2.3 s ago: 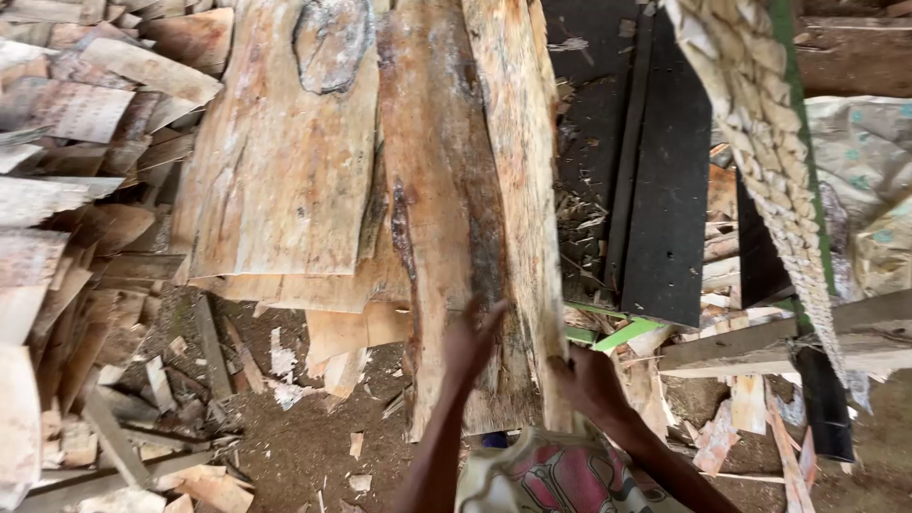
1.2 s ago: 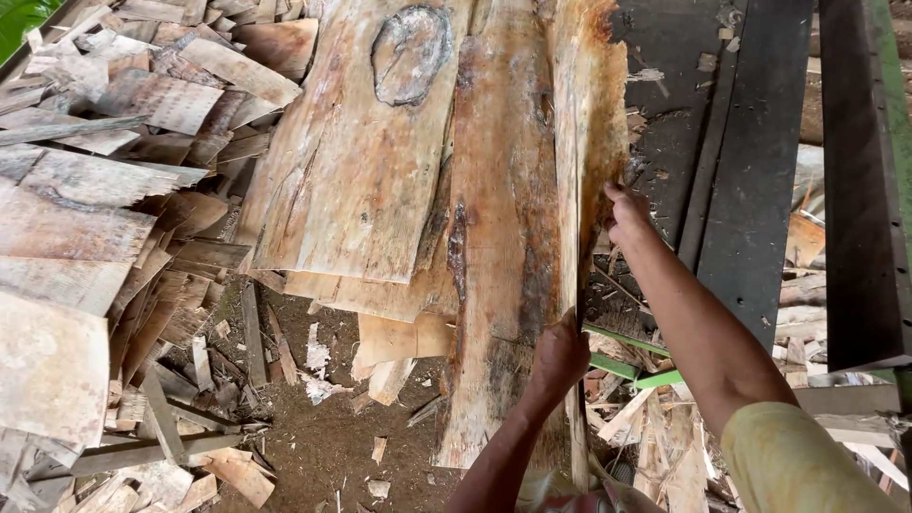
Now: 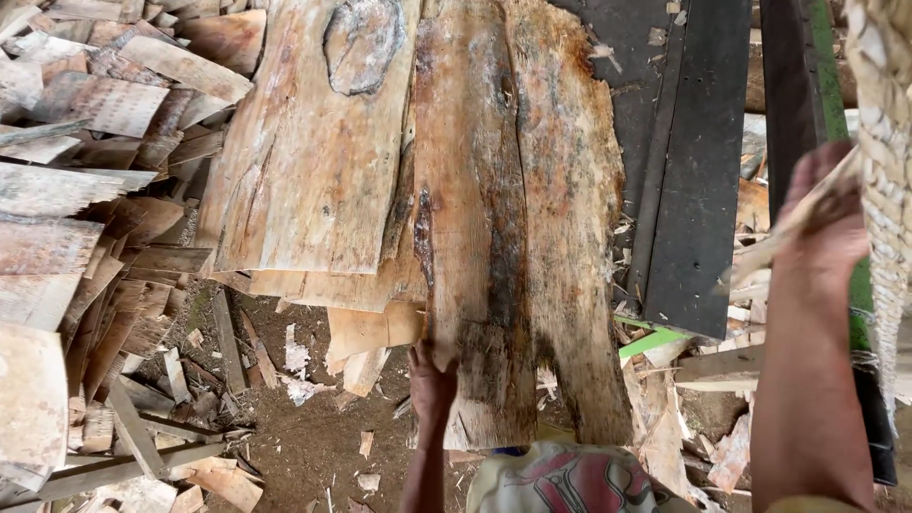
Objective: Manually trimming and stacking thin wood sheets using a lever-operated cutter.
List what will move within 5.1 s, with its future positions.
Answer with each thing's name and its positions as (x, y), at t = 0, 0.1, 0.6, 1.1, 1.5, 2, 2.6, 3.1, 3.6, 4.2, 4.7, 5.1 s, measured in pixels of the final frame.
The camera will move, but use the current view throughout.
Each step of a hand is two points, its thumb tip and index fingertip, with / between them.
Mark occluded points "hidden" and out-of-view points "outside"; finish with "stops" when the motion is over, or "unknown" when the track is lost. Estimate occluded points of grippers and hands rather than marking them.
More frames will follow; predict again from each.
narrow wood veneer strip with ragged orange edge: (567, 207) (567, 207) (565, 217) (602, 215) (621, 216) (688, 151) (723, 173) (695, 190) (683, 207) (702, 189) (699, 185) (686, 199)
wide wood veneer sheet with dark streaks: (473, 214) (469, 208) (464, 221) (458, 223) (436, 206) (495, 159) stops
green cutter lever with blade and black handle: (812, 114) (812, 114) (812, 114) (812, 114) (812, 114) (812, 114) (812, 114) (812, 114) (883, 188) (866, 167) (828, 176) (847, 167)
left hand: (459, 357)/(417, 331) (443, 352)/(410, 330) (441, 331)/(433, 327) (437, 334)/(426, 330) (403, 295)/(375, 284) (608, 340)/(609, 323) (653, 343)/(653, 321) (636, 343)/(638, 320) (638, 357)/(631, 352) (673, 304)/(668, 295) (665, 292)/(659, 291) (654, 292)/(657, 290)
right hand: (870, 160)/(839, 157) (897, 195)/(835, 170) (588, 342)/(602, 340) (620, 331)/(619, 329) (623, 325)/(670, 319) (650, 309)/(692, 299) (658, 306)/(668, 298) (709, 340)/(706, 328) (884, 407)/(844, 373) (815, 397)/(839, 357) (787, 393)/(809, 368) (830, 385)/(844, 357)

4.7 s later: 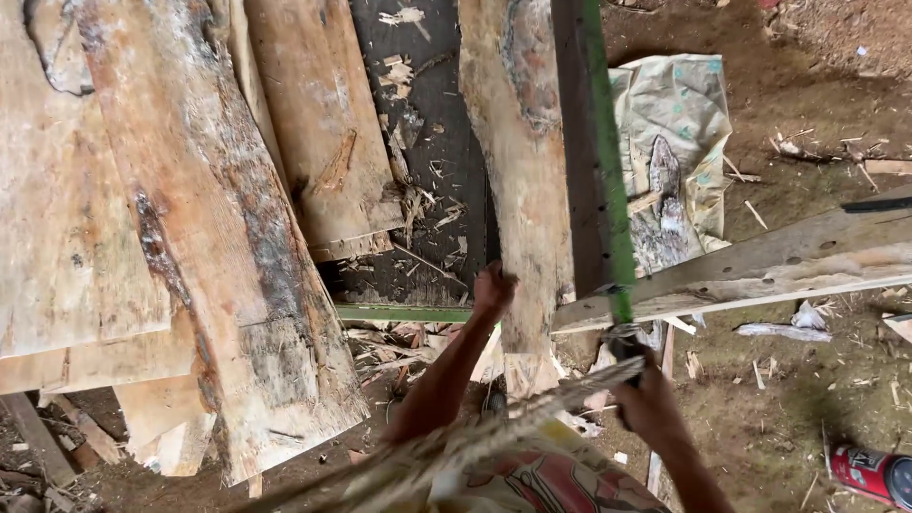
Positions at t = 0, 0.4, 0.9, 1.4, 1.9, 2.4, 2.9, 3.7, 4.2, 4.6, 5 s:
narrow wood veneer strip with ragged orange edge: (524, 171) (517, 185) (511, 163) (484, 150) (497, 101) (500, 173) (497, 180) (517, 179) (510, 184) (498, 194) (507, 187)
green cutter lever with blade and black handle: (598, 178) (607, 181) (577, 177) (600, 166) (613, 154) (608, 173) (596, 174) (603, 183) (608, 181) (598, 182) (601, 181)
left hand: (512, 279)/(508, 278) (504, 279)/(506, 277) (495, 278)/(494, 269) (524, 333)/(483, 289) (486, 287)/(478, 259) (463, 302)/(455, 282) (484, 318)/(472, 294) (488, 300)/(474, 268) (484, 289)/(464, 253) (473, 306)/(457, 266) (475, 291)/(464, 255)
right hand: (606, 374)/(623, 342) (632, 367)/(644, 333) (566, 380)/(582, 360) (615, 384)/(627, 367) (617, 385)/(633, 367) (612, 381)/(623, 360) (606, 379)/(622, 348) (611, 377)/(626, 344) (629, 368)/(635, 348) (620, 368)/(625, 351) (626, 380)/(630, 353)

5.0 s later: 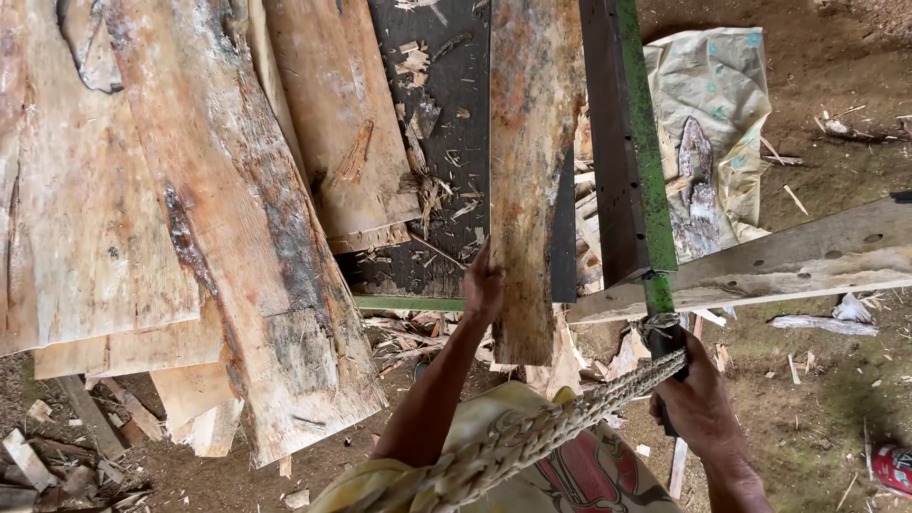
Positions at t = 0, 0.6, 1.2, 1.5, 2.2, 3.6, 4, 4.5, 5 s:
narrow wood veneer strip with ragged orange edge: (532, 164) (533, 166) (534, 154) (533, 147) (507, 164) (395, 193) (293, 160) (294, 135) (304, 132)
green cutter lever with blade and black handle: (633, 157) (635, 162) (599, 158) (643, 142) (649, 189) (631, 161) (631, 163) (621, 184) (603, 176)
left hand: (500, 272)/(488, 235) (499, 269)/(487, 234) (506, 273)/(489, 236) (504, 268)/(496, 237) (453, 243)/(465, 233) (394, 223)/(403, 224) (274, 215)/(275, 198) (249, 162)/(247, 153) (274, 165)/(270, 157)
right hand: (656, 365)/(661, 336) (648, 357)/(652, 340) (600, 361)/(610, 347) (649, 367)/(656, 343) (646, 364)/(649, 353) (642, 358)/(650, 330) (643, 351)/(652, 331) (625, 347)/(628, 335) (600, 349)/(612, 341)

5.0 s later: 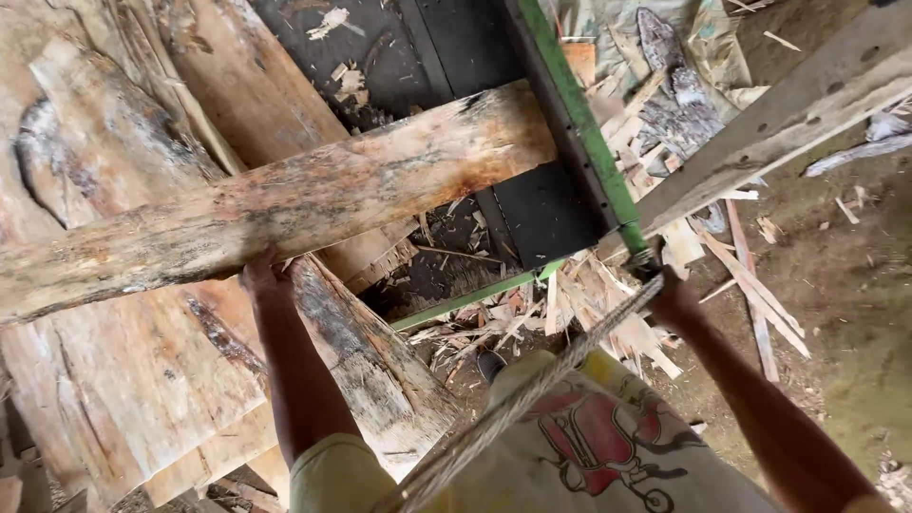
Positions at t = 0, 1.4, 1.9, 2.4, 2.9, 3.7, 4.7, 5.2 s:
narrow wood veneer strip with ragged orange edge: (285, 207) (435, 210) (455, 222) (449, 196) (477, 183) (490, 114) (502, 121) (480, 120)
green cutter lever with blade and black handle: (577, 128) (609, 144) (620, 160) (605, 132) (611, 139) (588, 101) (587, 117) (580, 117)
left hand: (272, 248)/(265, 242) (438, 340)/(411, 328) (448, 308)/(448, 304) (455, 294)/(455, 284) (481, 280)/(480, 265) (517, 236)/(482, 205) (513, 195)/(487, 173) (498, 218)/(468, 191)
right hand: (642, 291)/(650, 278) (701, 290)/(674, 253) (681, 268)/(668, 251) (670, 272)/(666, 263) (677, 279)/(672, 269) (675, 292)/(666, 256) (648, 280)/(647, 265) (652, 293)/(649, 265)

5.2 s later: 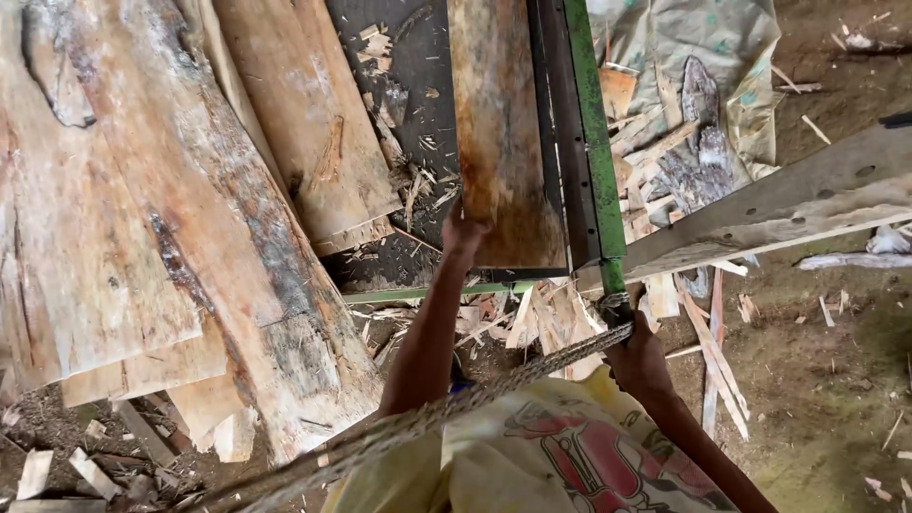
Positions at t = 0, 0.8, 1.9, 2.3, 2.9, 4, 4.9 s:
narrow wood veneer strip with ragged orange edge: (499, 121) (495, 176) (465, 157) (321, 200) outside outside outside
wide wood veneer sheet with dark streaks: (221, 214) (221, 214) (221, 214) (221, 214) (221, 214) (245, 242) (235, 245)
green cutter lever with blade and black handle: (587, 150) (582, 115) stops
dark bark strip: hidden hidden hidden hidden hidden (276, 282) (209, 285)
left hand: (488, 224)/(468, 188) (476, 306)/(486, 302) (428, 311)/(452, 297) (383, 385)/(380, 364) outside (259, 403)/(219, 384) (264, 394)/(261, 388)
right hand: (609, 346)/(617, 318) (568, 305)/(565, 303) (534, 371)/(522, 351) (477, 358)/(465, 348) (209, 424)/(194, 397) (320, 361)/(333, 326) (221, 363)/(221, 351)

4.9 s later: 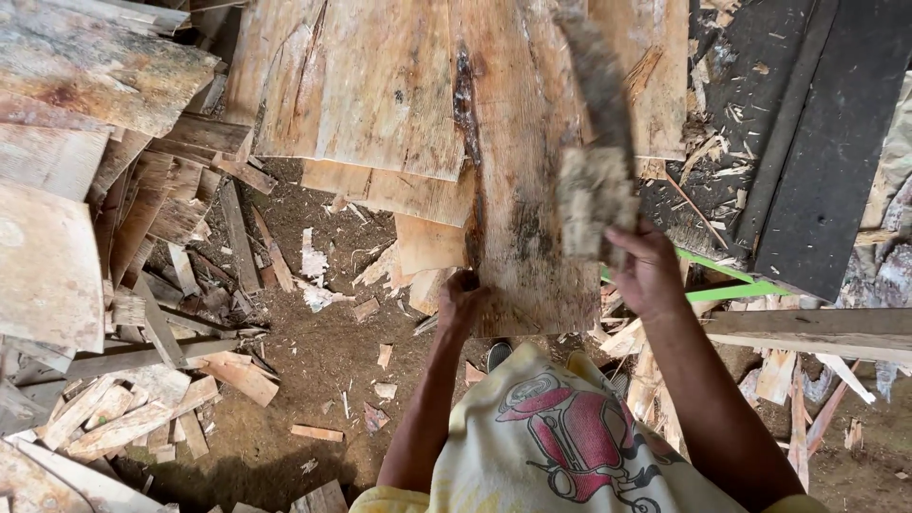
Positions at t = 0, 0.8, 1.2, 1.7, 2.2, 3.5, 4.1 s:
wide wood veneer sheet with dark streaks: (516, 143) (527, 124) (589, 169) (641, 206) (826, 177) (822, 147) (812, 149)
left hand: (495, 288)/(483, 282) (503, 265)/(507, 257) (585, 320)/(583, 308) (621, 364)/(606, 357) (702, 331)/(699, 323) (703, 293)/(698, 275) (705, 288)/(698, 277)
right hand: (608, 231)/(610, 220) (720, 424)/(705, 410) (740, 365)/(705, 350) (729, 400)/(724, 362) (775, 421)/(768, 380) outside (899, 412)/outside

